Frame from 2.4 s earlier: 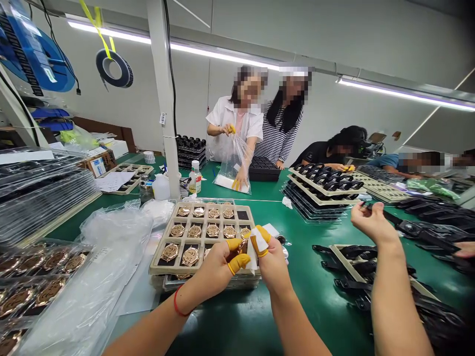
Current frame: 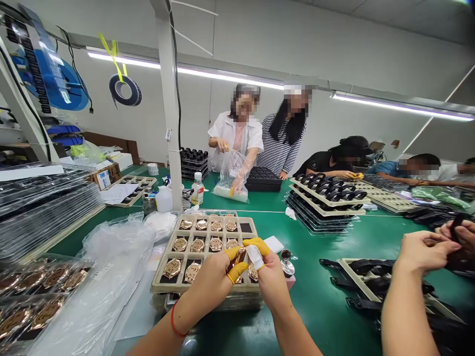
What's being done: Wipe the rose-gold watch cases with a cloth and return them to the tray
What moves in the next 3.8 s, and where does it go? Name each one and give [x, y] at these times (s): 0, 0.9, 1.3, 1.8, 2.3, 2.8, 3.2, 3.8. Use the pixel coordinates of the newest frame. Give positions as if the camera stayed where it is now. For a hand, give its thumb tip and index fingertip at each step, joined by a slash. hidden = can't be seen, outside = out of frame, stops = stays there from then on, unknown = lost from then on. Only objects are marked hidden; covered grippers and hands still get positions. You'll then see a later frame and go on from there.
rose-gold watch case: [240, 256] [238, 253] [238, 255] [238, 254] [238, 254] [243, 266] [236, 273] [237, 277]
white wiping cloth: [254, 257] [252, 258] [252, 258] [252, 259] [252, 258] [254, 266] [254, 289] [254, 289]
left hand: [246, 263]/[248, 264] [239, 260]/[240, 264] [241, 261]/[238, 267] [240, 261]/[237, 267] [240, 261]/[238, 267] [237, 265]/[245, 259] [236, 273]/[241, 275] [243, 287]/[232, 291]
right hand: [247, 246]/[241, 239] [244, 249]/[238, 240] [243, 249]/[238, 239] [244, 249]/[238, 240] [244, 249]/[239, 239] [248, 253]/[240, 248] [243, 275]/[235, 269] [244, 275]/[238, 264]

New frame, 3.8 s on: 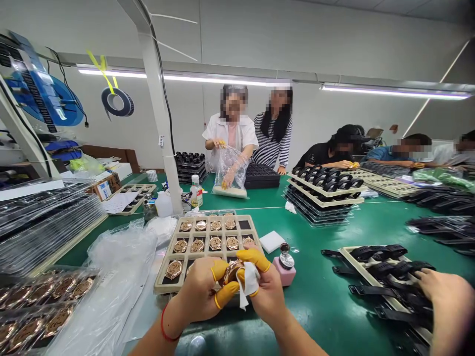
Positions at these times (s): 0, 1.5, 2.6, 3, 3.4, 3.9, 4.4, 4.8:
rose-gold watch case: [232, 272] [234, 284] [227, 257] [239, 271] [229, 296] [233, 275] [233, 270] [234, 268]
white wiping cloth: [248, 282] [254, 305] [255, 271] [262, 280] [256, 317] [250, 285] stops
left hand: [237, 281]/[228, 286] [221, 285]/[234, 282] [236, 261]/[235, 249] [244, 275]/[248, 270] [233, 308]/[229, 319] [225, 277]/[233, 281] [231, 265]/[232, 267] [233, 271]/[239, 269]
right hand: [238, 269]/[232, 260] [239, 300]/[236, 286] [241, 262]/[245, 258] [250, 270]/[244, 266] [240, 324]/[226, 317] [235, 279]/[228, 272] [234, 262]/[231, 265] [242, 260]/[235, 253]

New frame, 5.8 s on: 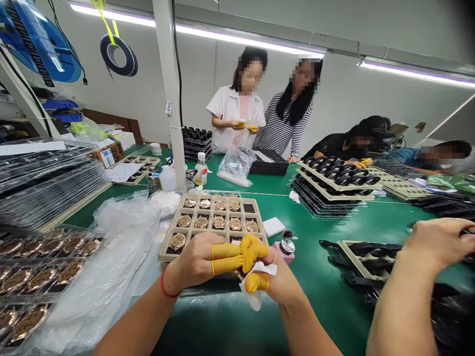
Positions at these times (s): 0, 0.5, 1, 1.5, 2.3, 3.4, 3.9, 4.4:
rose-gold watch case: [240, 271] [232, 233] [247, 256] [262, 237] hidden hidden hidden hidden
white wiping cloth: [256, 282] [258, 240] [265, 270] [313, 229] [281, 225] [226, 254] [252, 261] [232, 288]
beige compartment tray of watch cases: [211, 226] [211, 226] [211, 226] [211, 226] [211, 226] [70, 285] outside [32, 271]
rose-gold watch case: hidden hidden hidden hidden hidden hidden [174, 275] [184, 270]
left hand: [237, 269]/[242, 268] [240, 239]/[240, 234] [243, 257]/[248, 251] [262, 237]/[264, 232] unknown
right hand: [246, 285]/[245, 274] [263, 241]/[261, 229] [262, 253]/[253, 250] [308, 222]/[309, 221] [277, 229]/[281, 237] [224, 259]/[225, 250] [251, 254]/[247, 243] [231, 278]/[227, 270]

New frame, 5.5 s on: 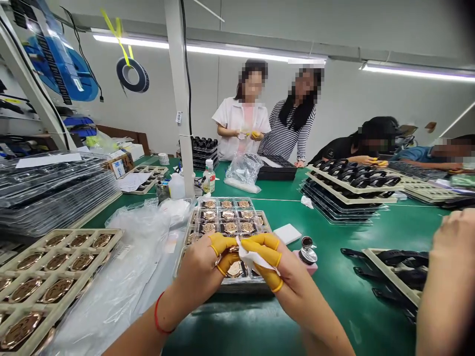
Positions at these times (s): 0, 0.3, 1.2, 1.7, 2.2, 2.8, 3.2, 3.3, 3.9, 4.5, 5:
white wiping cloth: [254, 257] [249, 264] [255, 262] [284, 245] [257, 268] [252, 262] [256, 279] [255, 278] [248, 280] [251, 265] [250, 283]
rose-gold watch case: [235, 248] [231, 255] [243, 262] [231, 245] [236, 257] [237, 252] [242, 269] [242, 269] [234, 262] [229, 247] [222, 261]
left hand: [237, 252]/[239, 246] [231, 256]/[233, 260] [237, 266]/[239, 275] [229, 249]/[231, 242] [236, 261]/[242, 253] [232, 254]/[241, 250] [244, 269]/[247, 265] [242, 265]/[249, 260] [235, 268]/[242, 267] [230, 260]/[239, 254] [218, 264]/[232, 255]
right hand: [252, 261]/[236, 249] [234, 253]/[234, 250] [246, 238]/[237, 243] [288, 227]/[280, 223] [248, 257]/[235, 248] [245, 249]/[236, 249] [236, 277]/[234, 265] [234, 278]/[240, 266] [231, 271]/[240, 270] [239, 258]/[240, 247] [238, 280]/[234, 275]

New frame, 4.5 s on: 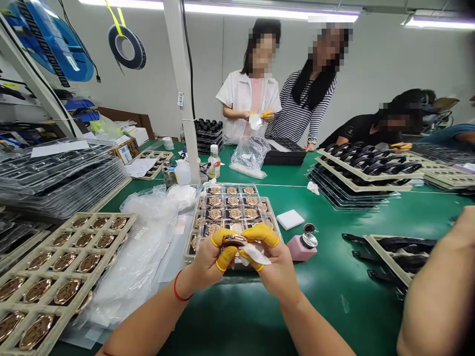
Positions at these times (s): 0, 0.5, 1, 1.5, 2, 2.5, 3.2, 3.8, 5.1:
white wiping cloth: [254, 255] [252, 272] [275, 271] [249, 267] [253, 284] [260, 302] [254, 251] [249, 249] [255, 246]
rose-gold watch case: [234, 241] [233, 255] [245, 255] [239, 252] [240, 270] [239, 286] [238, 244] [249, 259] [239, 246]
left hand: [234, 250]/[242, 244] [223, 253]/[236, 246] [232, 253]/[241, 248] [232, 251]/[236, 255] [230, 262]/[236, 262] [235, 280]/[244, 280] [242, 249]/[245, 248] [250, 263]/[255, 264] [240, 245]/[244, 241]
right hand: [243, 248]/[243, 238] [241, 269]/[238, 265] [269, 260]/[265, 250] [242, 258]/[238, 258] [240, 277]/[245, 278] [253, 309]/[242, 299] [248, 241]/[242, 232] [235, 229]/[239, 237] [249, 233]/[243, 239]

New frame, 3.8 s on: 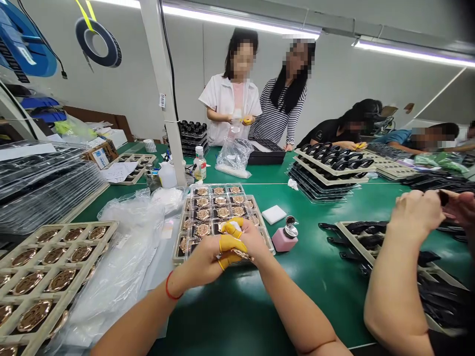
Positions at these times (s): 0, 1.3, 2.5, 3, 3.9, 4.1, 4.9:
white wiping cloth: [237, 242] [242, 237] [233, 247] [235, 244] [239, 273] [243, 270] [245, 271]
rose-gold watch case: [237, 251] [228, 240] [224, 242] [207, 237] [227, 262] [229, 265] [229, 255]
left hand: [238, 254]/[243, 255] [228, 239]/[232, 234] [218, 234]/[228, 232] [209, 241]/[212, 234] [230, 258]/[232, 251] [228, 265]/[229, 253] [229, 252]/[229, 247]
right hand: [224, 224]/[227, 232] [236, 226]/[231, 233] [221, 244]/[222, 241] [235, 244]/[238, 242] [242, 266]/[237, 256] [237, 268]/[239, 251] [239, 250]/[231, 256]

